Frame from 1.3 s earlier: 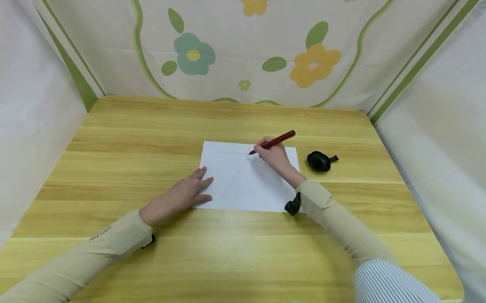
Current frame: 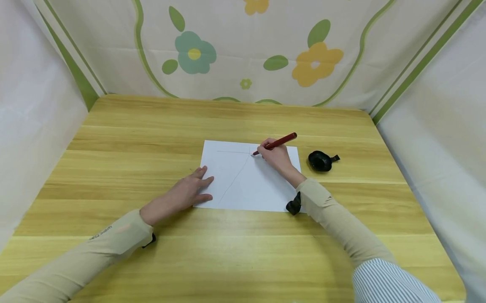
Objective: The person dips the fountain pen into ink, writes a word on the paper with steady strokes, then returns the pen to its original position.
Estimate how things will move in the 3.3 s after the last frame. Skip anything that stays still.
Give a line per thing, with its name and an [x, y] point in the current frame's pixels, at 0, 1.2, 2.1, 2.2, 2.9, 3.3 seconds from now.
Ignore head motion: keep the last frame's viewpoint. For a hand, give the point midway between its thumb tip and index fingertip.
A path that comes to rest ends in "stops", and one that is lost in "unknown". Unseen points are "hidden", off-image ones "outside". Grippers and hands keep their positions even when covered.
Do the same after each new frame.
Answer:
dark red fountain pen: [276, 144] [278, 149] [282, 153] [283, 154] [286, 157] [289, 159]
right hand: [259, 149] [262, 154] [266, 158] [266, 158] [269, 161] [271, 163]

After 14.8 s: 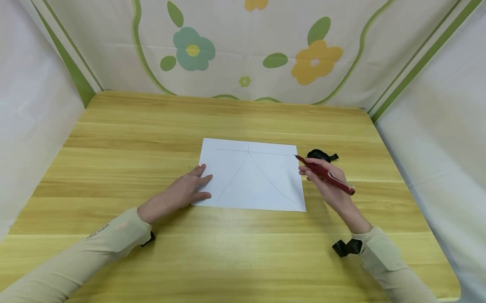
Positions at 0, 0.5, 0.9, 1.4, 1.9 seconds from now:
dark red fountain pen: [325, 174] [316, 169] [332, 160] [343, 172] [340, 175]
right hand: [307, 166] [322, 159] [337, 152] [341, 160] [338, 162]

